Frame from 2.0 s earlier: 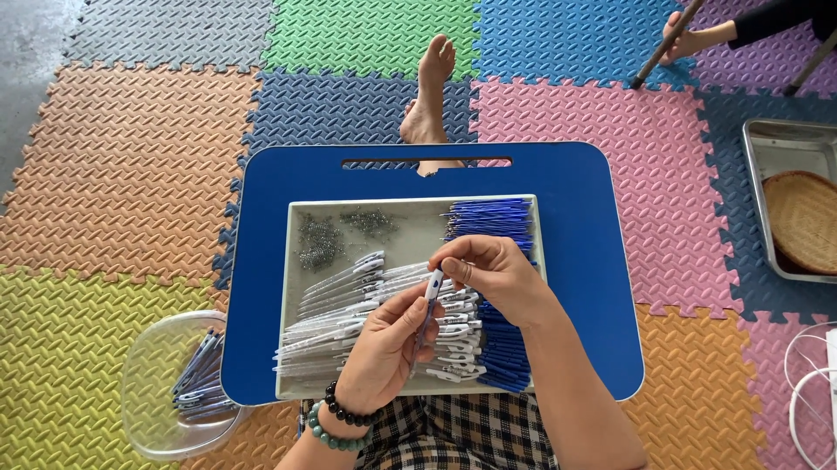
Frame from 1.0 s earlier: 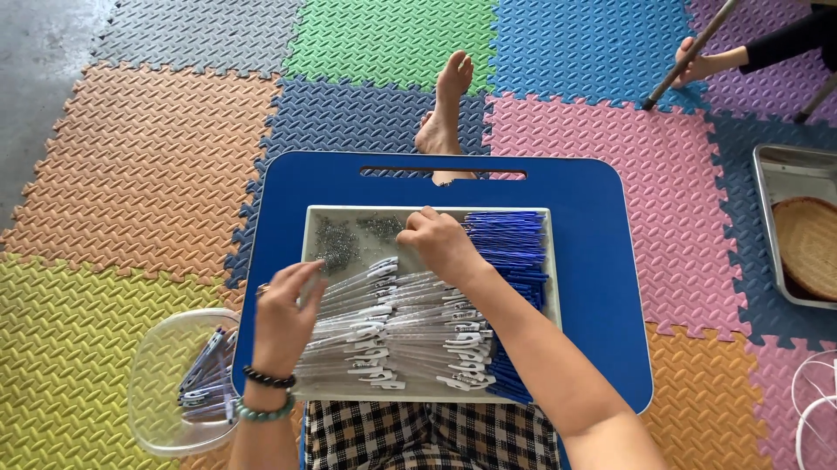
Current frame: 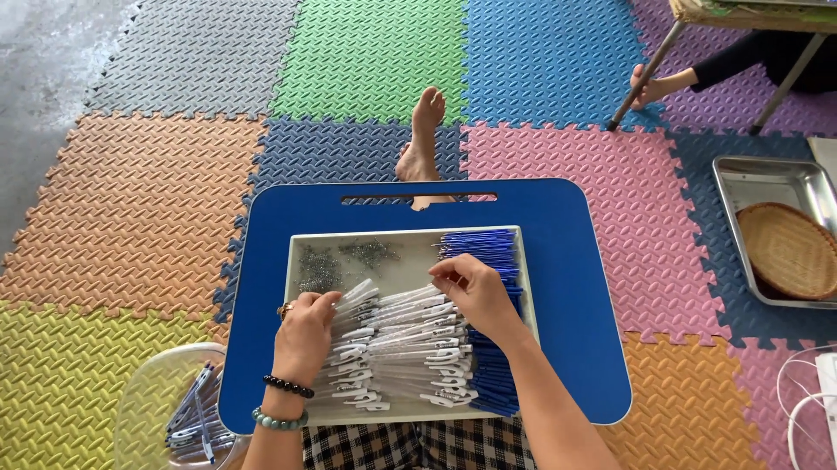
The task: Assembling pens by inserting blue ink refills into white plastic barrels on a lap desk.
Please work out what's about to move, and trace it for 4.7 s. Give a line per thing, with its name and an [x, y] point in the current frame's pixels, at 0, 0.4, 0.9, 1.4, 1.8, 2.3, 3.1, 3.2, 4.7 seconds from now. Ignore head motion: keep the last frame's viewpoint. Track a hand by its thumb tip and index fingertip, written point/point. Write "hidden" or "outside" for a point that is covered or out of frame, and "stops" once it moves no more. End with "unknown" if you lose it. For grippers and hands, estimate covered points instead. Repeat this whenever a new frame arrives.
white pen barrel: [343, 302] [419, 314] [435, 312] [442, 310] [444, 309] [437, 304] [435, 303] [436, 303] [439, 309]
blue ink refill: hidden hidden hidden hidden hidden [476, 267] [481, 268] [481, 267] [456, 267]
left hand: [331, 310]/[339, 298] [419, 339]/[422, 315] [431, 344]/[433, 317] [439, 343]/[440, 317] [441, 338]/[443, 313] [438, 326]/[438, 306] [437, 330]/[434, 306] [437, 331]/[434, 307] [439, 335]/[439, 310]
right hand: [434, 280]/[429, 273] [454, 280]/[455, 264] [446, 289]/[448, 275] [455, 292]/[455, 280] [456, 296]/[451, 281] [496, 281]/[493, 266] [504, 269]/[505, 264] [504, 270]/[506, 264] [461, 243]/[464, 211]

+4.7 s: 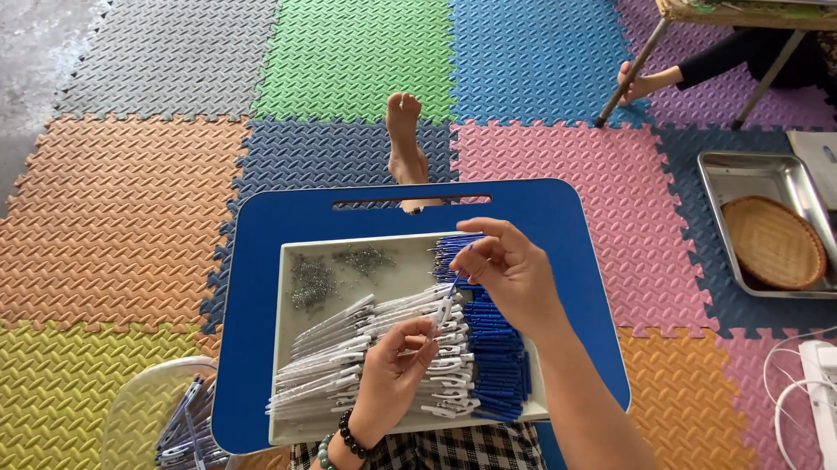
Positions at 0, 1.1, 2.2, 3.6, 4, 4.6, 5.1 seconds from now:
blue pen plunger: hidden [507, 286] [518, 284] [479, 266] [467, 279] [479, 257] [465, 268]
right hand: [458, 261]/[461, 228] [519, 300]/[518, 290] [533, 265]/[517, 256] [486, 264]/[486, 239] [470, 279]/[470, 254] [484, 254]/[486, 226] [467, 264]/[469, 238]

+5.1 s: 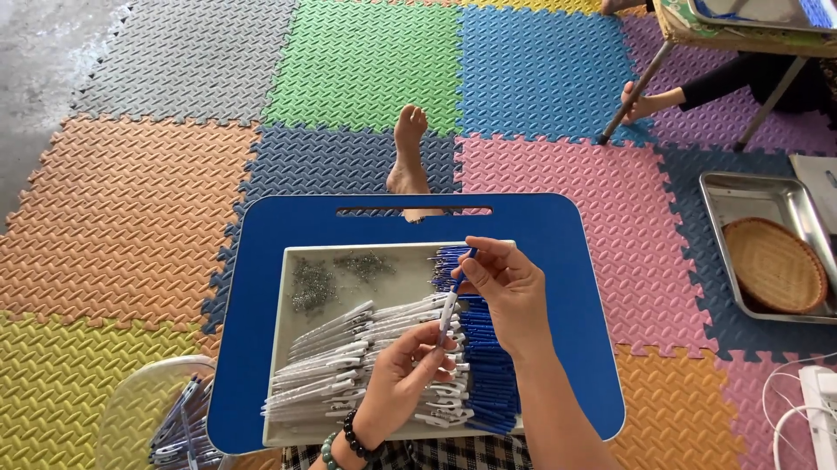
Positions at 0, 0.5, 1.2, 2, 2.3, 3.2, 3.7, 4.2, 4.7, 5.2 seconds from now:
white pen barrel: [443, 326] [440, 324] [438, 329] [372, 305] [194, 341] hidden hidden hidden hidden hidden
blue pen plunger: [463, 272] [453, 277] [448, 283] hidden hidden hidden hidden hidden hidden hidden
left hand: [440, 356]/[445, 325] [437, 353]/[442, 323] [432, 352]/[440, 323] [367, 341]/[375, 317] [193, 361]/[193, 344] [332, 327]/[337, 313] [193, 331]/[193, 315] [241, 338]/[245, 325] [214, 342]/[212, 330] [344, 322]/[349, 305]
right hand: [465, 267]/[468, 242] [449, 273]/[452, 252] [454, 275]/[440, 272] [465, 270]/[450, 257] [430, 274]/[429, 262] [384, 287]/[384, 285] [419, 284]/[407, 270] [420, 289]/[403, 267] [430, 296]/[418, 278] [464, 289]/[467, 285]

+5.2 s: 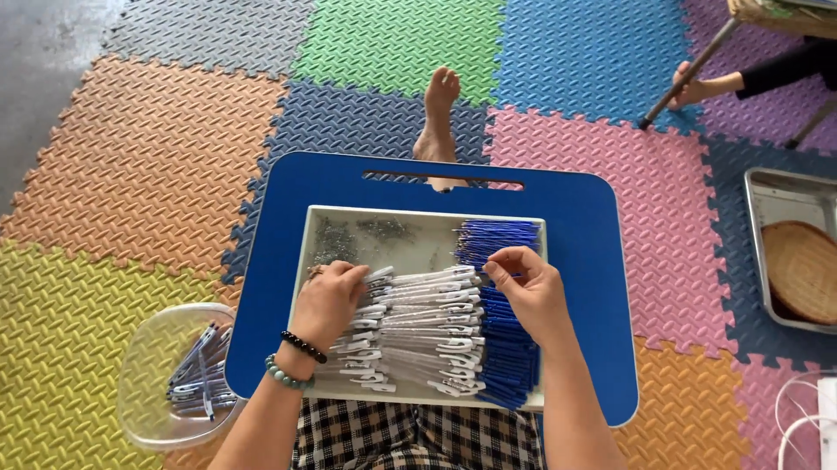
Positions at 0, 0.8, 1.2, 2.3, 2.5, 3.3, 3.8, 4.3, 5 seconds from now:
white pen barrel: [364, 279] [442, 307] [437, 310] [422, 305] [423, 304] [442, 313] [428, 314] [422, 307] [435, 318]
blue ink refill: hidden hidden hidden [480, 260] [470, 268] [452, 294] hidden hidden hidden
blue pen plunger: hidden hidden hidden hidden hidden hidden [513, 296] [515, 271] [469, 280]
left hand: [362, 288]/[367, 272] [441, 320]/[447, 298] [438, 323]/[445, 302] [423, 313]/[431, 285] [422, 315]/[430, 287] [436, 332]/[446, 299] [431, 325]/[419, 259] [420, 303]/[408, 250] [436, 337]/[445, 290]
right hand: [489, 266]/[491, 262] [464, 265]/[468, 260] [454, 282]/[452, 276] [504, 266]/[504, 261] [499, 269]/[498, 262] [484, 279]/[481, 242] [529, 300]/[527, 288] [533, 274]/[535, 268] [490, 270]/[491, 269]

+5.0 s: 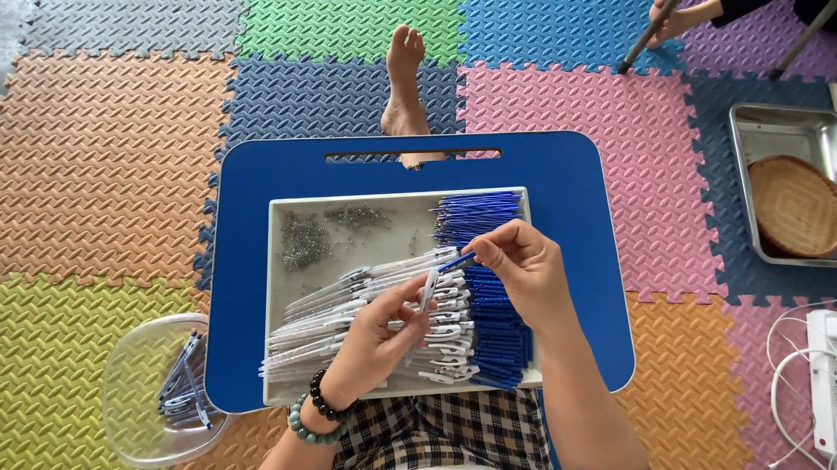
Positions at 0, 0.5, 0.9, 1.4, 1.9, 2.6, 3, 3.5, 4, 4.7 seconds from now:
white pen barrel: [424, 304] [427, 308] [421, 311] [419, 310] [419, 313] [399, 300] [170, 329] hidden hidden hidden
blue pen plunger: [456, 262] [447, 266] [437, 264] [430, 263] [429, 267] hidden hidden hidden hidden hidden
white pen barrel: hidden hidden hidden hidden hidden hidden hidden hidden [329, 281] [308, 263]
left hand: [426, 325]/[431, 273] [430, 329]/[437, 282] [425, 326]/[426, 278] [421, 322]/[425, 274] [421, 324]/[425, 277] [397, 323]/[399, 275] [170, 337]/[162, 322] [308, 288]/[310, 276] [332, 290]/[333, 280] [313, 271]/[310, 258]
right hand: [479, 250]/[480, 248] [448, 253]/[455, 247] [441, 257]/[437, 250] [438, 260]/[427, 256] [436, 266]/[431, 261] [434, 263]/[420, 246] [465, 228]/[463, 216] [513, 237]/[511, 231] [447, 227]/[436, 212] [399, 236]/[398, 240]

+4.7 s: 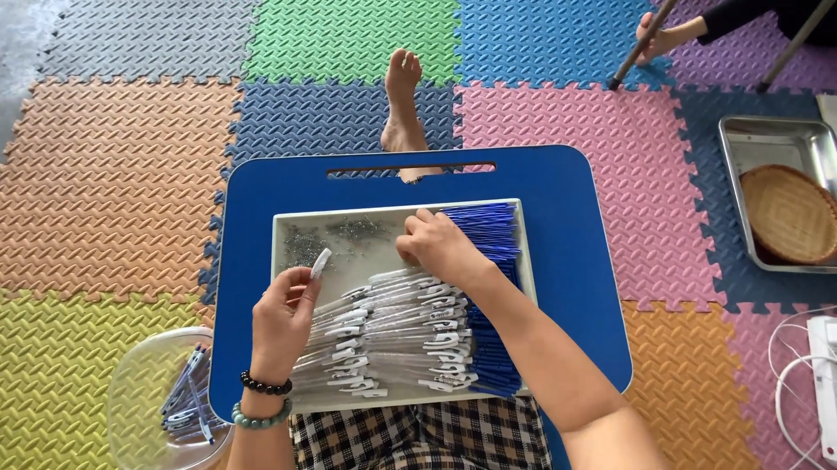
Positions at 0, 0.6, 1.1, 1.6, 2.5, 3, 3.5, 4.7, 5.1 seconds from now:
white pen barrel: [311, 278] [362, 280] [398, 293] [392, 300] [411, 306] [434, 327] [413, 316] stops
blue ink refill: hidden hidden hidden [474, 258] [455, 273] [460, 293] hidden hidden hidden
left hand: [316, 286]/[313, 273] [368, 295]/[365, 271] [407, 314]/[405, 286] [399, 320]/[399, 292] [417, 328]/[417, 295] [434, 350]/[441, 323] [416, 339]/[417, 304] stops
right hand: [399, 252]/[398, 255] [392, 243]/[391, 225] [409, 270]/[408, 260] [504, 264]/[501, 257] [487, 275]/[481, 269] [470, 277]/[471, 253] [473, 265]/[471, 260] [431, 279]/[429, 257] [432, 267]/[434, 255]

